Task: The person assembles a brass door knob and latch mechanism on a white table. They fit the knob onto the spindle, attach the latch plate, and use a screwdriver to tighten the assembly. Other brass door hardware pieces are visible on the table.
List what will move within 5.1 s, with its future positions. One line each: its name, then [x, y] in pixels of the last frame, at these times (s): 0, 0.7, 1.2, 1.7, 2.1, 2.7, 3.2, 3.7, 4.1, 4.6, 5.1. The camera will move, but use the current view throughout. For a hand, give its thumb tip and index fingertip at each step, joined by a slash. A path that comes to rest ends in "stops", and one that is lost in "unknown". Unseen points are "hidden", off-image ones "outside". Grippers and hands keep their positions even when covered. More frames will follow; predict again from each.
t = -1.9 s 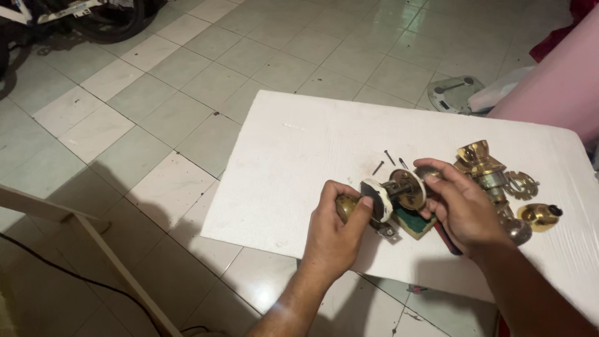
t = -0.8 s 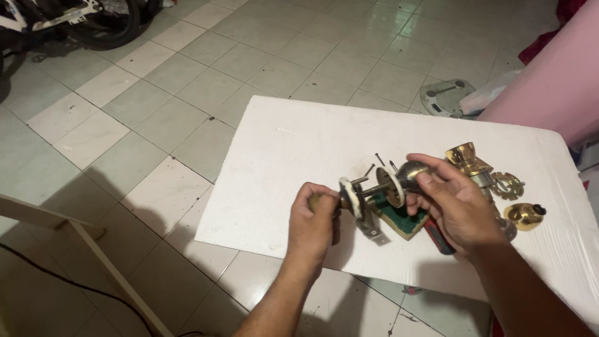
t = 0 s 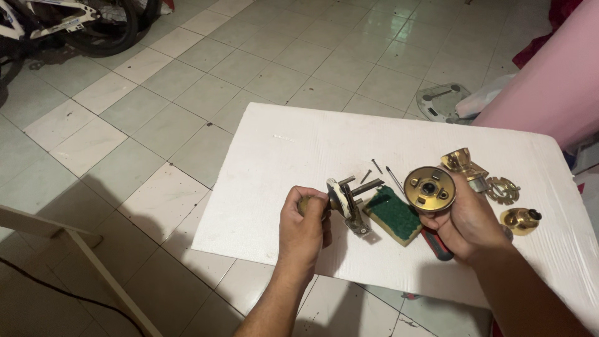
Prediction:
brass door knob with spindle and latch: [336, 200] [333, 198] [337, 201] [324, 189] [324, 179] [320, 177] [321, 178] [324, 183] [356, 202] [363, 205] [361, 205]
brass door knob with round backplate: [431, 190] [421, 185] [407, 184] [401, 186] [356, 194] [340, 207] [347, 209] [425, 185] [423, 183] [413, 186] [413, 185]
left hand: [322, 197]/[323, 199] [322, 197]/[322, 198] [329, 201]/[329, 192] [321, 188]/[310, 181] [318, 181]/[305, 174] [311, 178]/[301, 168] [316, 180]/[302, 168] [316, 183]/[316, 181] [354, 202]/[349, 197] [362, 203]/[355, 201] [358, 203]/[354, 201]
right hand: [446, 168]/[425, 182] [444, 167]/[429, 159] [423, 176]/[421, 160] [422, 179]/[418, 168] [383, 191]/[380, 183] [363, 209]/[352, 199] [350, 233]/[359, 183] [449, 172]/[428, 173] [449, 170]/[421, 170] [435, 172]/[406, 176] [438, 175]/[415, 173]

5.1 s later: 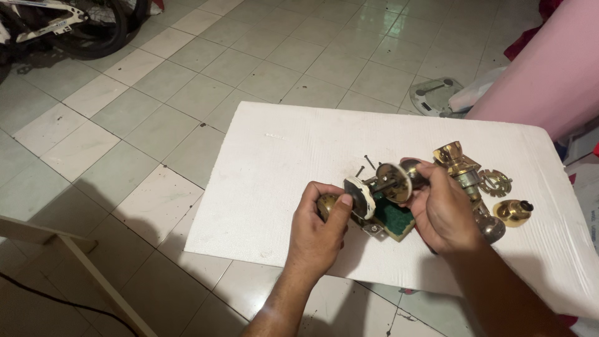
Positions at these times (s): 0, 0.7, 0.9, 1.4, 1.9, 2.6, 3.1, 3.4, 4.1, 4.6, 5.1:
brass door knob with spindle and latch: [351, 201] [345, 200] [341, 200] [337, 205] [336, 207] [352, 201] [344, 199] [346, 199] [352, 205] stops
brass door knob with round backplate: [402, 180] [401, 181] [398, 182] [398, 186] [397, 190] [400, 186] [403, 182] [409, 177] [410, 187] [404, 194] [402, 198]
left hand: [348, 199]/[344, 197] [336, 197]/[336, 199] [329, 196]/[330, 195] [323, 197]/[327, 202] [322, 198]/[326, 207] [348, 196]/[341, 200] [336, 196]/[333, 198] [335, 194]/[334, 197] [350, 202]/[342, 201] [355, 213]/[346, 203] [351, 212]/[344, 204]
right hand: [427, 168]/[404, 168] [421, 172]/[406, 163] [415, 175]/[405, 167] [415, 181]/[407, 176] [414, 184]/[401, 177] [419, 169]/[394, 174] [424, 166]/[402, 166] [431, 158]/[412, 185] [421, 163]/[418, 194] [413, 167]/[419, 202] [407, 174]/[403, 201]

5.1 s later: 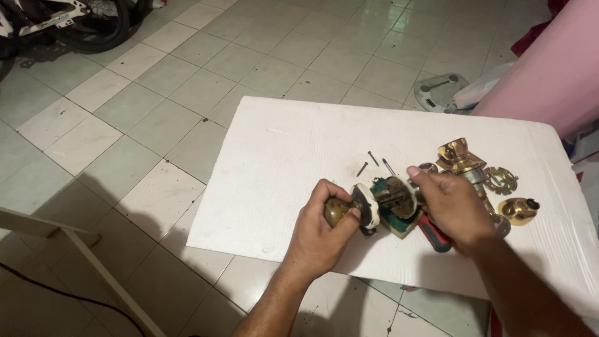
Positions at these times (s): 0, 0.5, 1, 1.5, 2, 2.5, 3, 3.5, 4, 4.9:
brass door knob with spindle and latch: [357, 208] [350, 203] [353, 203] [344, 197] [351, 200] [350, 202] [351, 204] [358, 202] [345, 199] [346, 201]
brass door knob with round backplate: [405, 197] [435, 183] [446, 203] [431, 190] [413, 179] [407, 179] [403, 180] [409, 172] [405, 172] [392, 181]
left hand: [354, 211]/[347, 203] [349, 206]/[341, 196] [350, 207]/[344, 198] [339, 201]/[333, 192] [333, 188]/[332, 202] [331, 191]/[336, 203] [333, 195]/[340, 204] [339, 195]/[356, 208] [325, 194]/[338, 210] [327, 195]/[342, 210]
right hand: [411, 173]/[406, 200] [452, 162]/[433, 178] [422, 176]/[419, 202] [428, 161]/[421, 179] [431, 157]/[414, 166] [425, 159]/[411, 162] [421, 168]/[409, 160] [424, 171]/[415, 150] [437, 159]/[423, 153] [425, 171]/[411, 166]

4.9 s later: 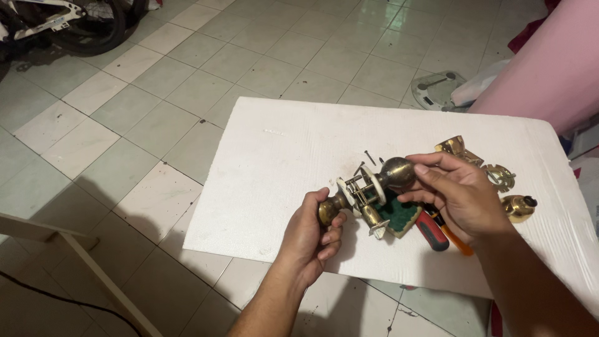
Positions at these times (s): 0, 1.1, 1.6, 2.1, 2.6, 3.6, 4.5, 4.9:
brass door knob with spindle and latch: [342, 199] [349, 197] [348, 200] [348, 198] [349, 199] [355, 208] [360, 212] [359, 211]
brass door knob with round backplate: [388, 179] [386, 180] [384, 185] [388, 183] [390, 184] [408, 200] [412, 206] [412, 204]
left hand: [323, 195]/[338, 209] [341, 194]/[336, 202] [342, 192]/[336, 202] [340, 191]/[335, 200] [339, 191]/[336, 201] [345, 199]/[341, 205] [353, 204]/[347, 208] [352, 203]/[346, 207]
right hand: [421, 168]/[407, 163] [408, 176]/[393, 161] [400, 176]/[382, 168] [404, 175]/[388, 164] [406, 180]/[394, 166] [399, 229]/[387, 185] [407, 208]/[388, 191] [409, 217]/[391, 187]

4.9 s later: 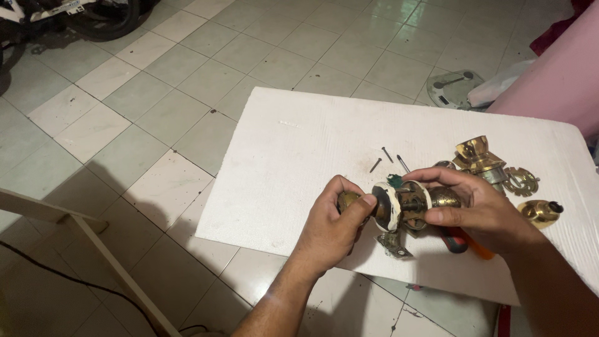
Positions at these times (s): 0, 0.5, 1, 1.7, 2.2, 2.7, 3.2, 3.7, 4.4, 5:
left hand: [371, 197]/[364, 201] [368, 195]/[361, 203] [367, 194]/[360, 203] [356, 191]/[354, 200] [358, 191]/[355, 201] [364, 194]/[360, 202] [369, 195]/[363, 204] [368, 195]/[362, 205] [369, 197]/[364, 205] [365, 196]/[360, 204]
right hand: [430, 215]/[410, 184] [429, 218]/[409, 184] [428, 223]/[411, 183] [421, 234]/[410, 184] [418, 234]/[405, 177] [421, 223]/[409, 188] [416, 221]/[401, 191] [422, 225]/[406, 191] [421, 222]/[403, 192] [418, 226]/[403, 190]

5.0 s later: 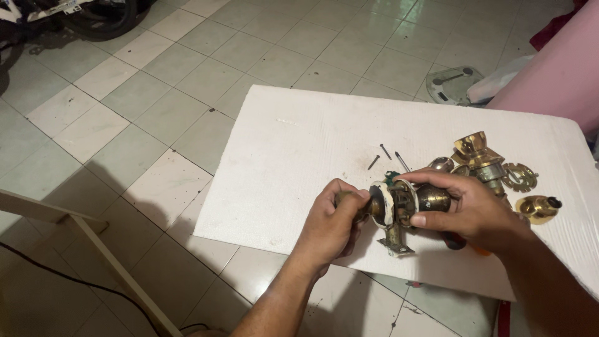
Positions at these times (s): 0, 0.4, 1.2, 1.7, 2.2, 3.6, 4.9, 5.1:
brass door knob with spindle and latch: [374, 205] [366, 199] [362, 196] [357, 194] [363, 199] [337, 184] stops
brass door knob with round backplate: [422, 200] [420, 192] [414, 185] [411, 180] [417, 187] [384, 165] [382, 151] hidden
green and yellow scouring sponge: [391, 176] [391, 176] [391, 176] [391, 176] [391, 176] [399, 200] [388, 186] [391, 182]
left hand: [363, 192]/[358, 201] [351, 185]/[350, 196] [348, 187]/[346, 196] [343, 184]/[343, 194] [347, 190]/[349, 197] [324, 174]/[322, 188] stops
right hand: [417, 223]/[402, 187] [446, 203]/[426, 165] [433, 199]/[420, 166] [429, 192]/[416, 163] [409, 216]/[408, 154] [394, 230]/[405, 194] [385, 207]/[393, 178] [389, 205]/[393, 176]

